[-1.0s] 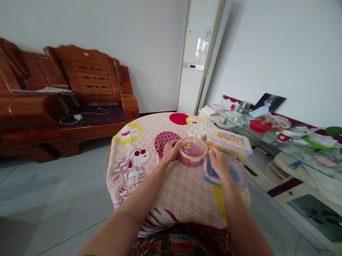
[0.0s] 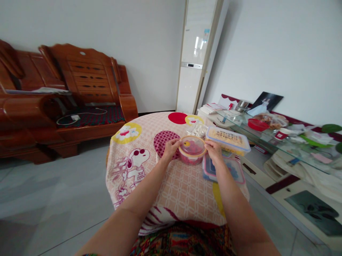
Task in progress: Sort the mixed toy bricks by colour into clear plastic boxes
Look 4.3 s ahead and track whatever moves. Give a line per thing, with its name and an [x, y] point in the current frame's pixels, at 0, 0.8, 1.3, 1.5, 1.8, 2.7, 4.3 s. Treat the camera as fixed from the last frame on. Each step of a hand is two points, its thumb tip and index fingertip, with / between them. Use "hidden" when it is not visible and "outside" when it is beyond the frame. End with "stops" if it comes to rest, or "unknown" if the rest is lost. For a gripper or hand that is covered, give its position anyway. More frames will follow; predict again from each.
round lid with orange rim: [192, 146] [192, 146] [192, 147] [192, 146] [192, 146] [192, 146] [145, 127]
left hand: [183, 141]/[183, 141] [183, 140]/[183, 143] [194, 133]/[189, 136] [194, 136]/[187, 137] [197, 133]/[191, 135] [191, 154]/[190, 166] [173, 142]/[174, 137]

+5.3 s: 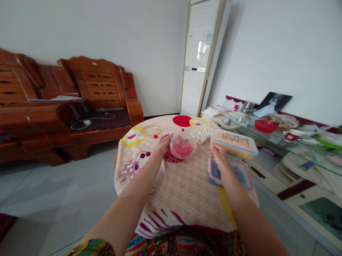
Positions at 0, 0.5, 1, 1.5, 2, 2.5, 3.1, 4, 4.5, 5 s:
round clear plastic tub: [183, 146] [180, 136] [177, 126] [174, 117] [181, 121] [182, 126] stops
small clear rectangular box: [203, 134] [203, 134] [203, 134] [203, 134] [203, 134] [203, 134] [203, 134] [196, 134] [194, 138] [194, 138]
small clear rectangular lid: [203, 132] [203, 132] [203, 132] [203, 132] [203, 132] [203, 132] [203, 132] [195, 132] [194, 135] [194, 136]
bunch of white toy bricks: [203, 135] [203, 135] [203, 135] [203, 135] [203, 135] [203, 135] [203, 135] [196, 134] [194, 138] [194, 138]
right hand: [211, 145]/[208, 148] [209, 147]/[207, 147] [183, 157]/[181, 161] [181, 158]/[178, 162] [181, 157]/[178, 163] [181, 158]/[178, 161] [191, 146]/[188, 144] [187, 139]/[187, 141] [198, 127]/[196, 128] unknown

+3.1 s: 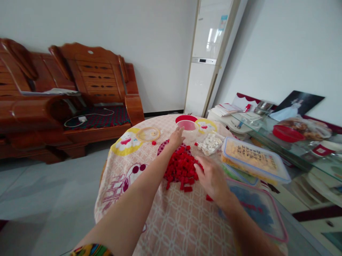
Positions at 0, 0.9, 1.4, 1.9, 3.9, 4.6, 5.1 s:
small clear rectangular box: [210, 144] [203, 143] [201, 146] [201, 148] [197, 146] [199, 146] [200, 146]
small clear rectangular lid: [211, 142] [203, 141] [201, 144] [201, 145] [197, 143] stops
bunch of white toy bricks: [211, 144] [204, 144] [201, 147] stops
left hand: [183, 138]/[185, 130] [186, 145]/[187, 147] [186, 146]/[188, 146] [185, 146]/[187, 147] [182, 142]/[182, 144] [186, 146]/[187, 147] [186, 147]/[187, 147]
right hand: [197, 164]/[193, 160] [192, 149]/[192, 151] [205, 133]/[203, 134] unknown

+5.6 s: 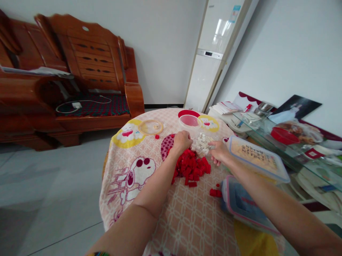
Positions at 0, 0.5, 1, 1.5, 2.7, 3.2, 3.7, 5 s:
small clear rectangular box: [203, 145] [203, 146] [200, 145] [200, 145] [203, 144] [209, 144] [209, 144] [209, 136]
small clear rectangular lid: [203, 142] [203, 142] [197, 121] [138, 124] hidden hidden hidden hidden
bunch of white toy bricks: [202, 145] [202, 146] [200, 145] [200, 146] [203, 144] [208, 145] [208, 145] [196, 155]
left hand: [188, 140]/[189, 140] [193, 141]/[192, 143] [190, 125]/[188, 125] [140, 130]/[138, 128] [170, 139]/[171, 140] [192, 174]/[196, 169] [196, 161]/[199, 151] [191, 155]/[192, 151]
right hand: [205, 151]/[207, 144] [211, 148]/[209, 146] [210, 149]/[209, 140] [203, 148]/[204, 152] [211, 142]/[212, 151] [216, 140]/[217, 149] [217, 142]/[218, 150] [208, 141]/[209, 143]

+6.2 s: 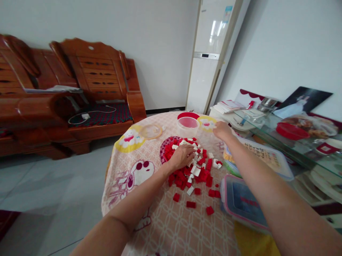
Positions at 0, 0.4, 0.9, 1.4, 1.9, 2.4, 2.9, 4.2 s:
small clear rectangular box: [211, 134] [212, 141] stops
clear rectangular box for blue bricks: [243, 204] [243, 204] [250, 205] [239, 203] [237, 203] stops
rectangular lid with pink rim: [247, 201] [247, 201] [252, 202] [239, 200] [237, 199] [235, 200] [235, 198] [174, 118]
bunch of blue toy bricks: [245, 202] [245, 202] [250, 202] [239, 199] [236, 199] stops
left hand: [196, 155]/[197, 156] [196, 165]/[201, 161] [228, 189]/[227, 187] [221, 185]/[209, 180] [223, 171]/[217, 175] [232, 177]/[217, 175] [227, 173]/[221, 173] [165, 112]/[162, 113]
right hand: [213, 128]/[214, 128] [238, 144]/[234, 143] [277, 196]/[274, 205] [259, 186]/[255, 198] [261, 188]/[260, 200] [264, 188]/[260, 202] [251, 224]/[243, 235] [276, 223]/[271, 223]

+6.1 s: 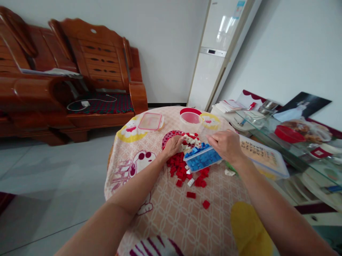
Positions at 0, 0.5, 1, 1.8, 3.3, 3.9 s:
clear rectangular box for blue bricks: [206, 156] [201, 146] [202, 145] [207, 148] hidden [217, 126]
bunch of blue toy bricks: [203, 158] [191, 149] [188, 150] [185, 153] stops
left hand: [184, 137]/[186, 141] [179, 134]/[186, 139] [181, 135]/[187, 139] [180, 134]/[187, 140] [182, 136]/[187, 140] [190, 150]/[191, 146]
right hand: [207, 135]/[215, 147] [196, 128]/[204, 128] [194, 128]/[201, 125] [197, 133]/[206, 129] unknown

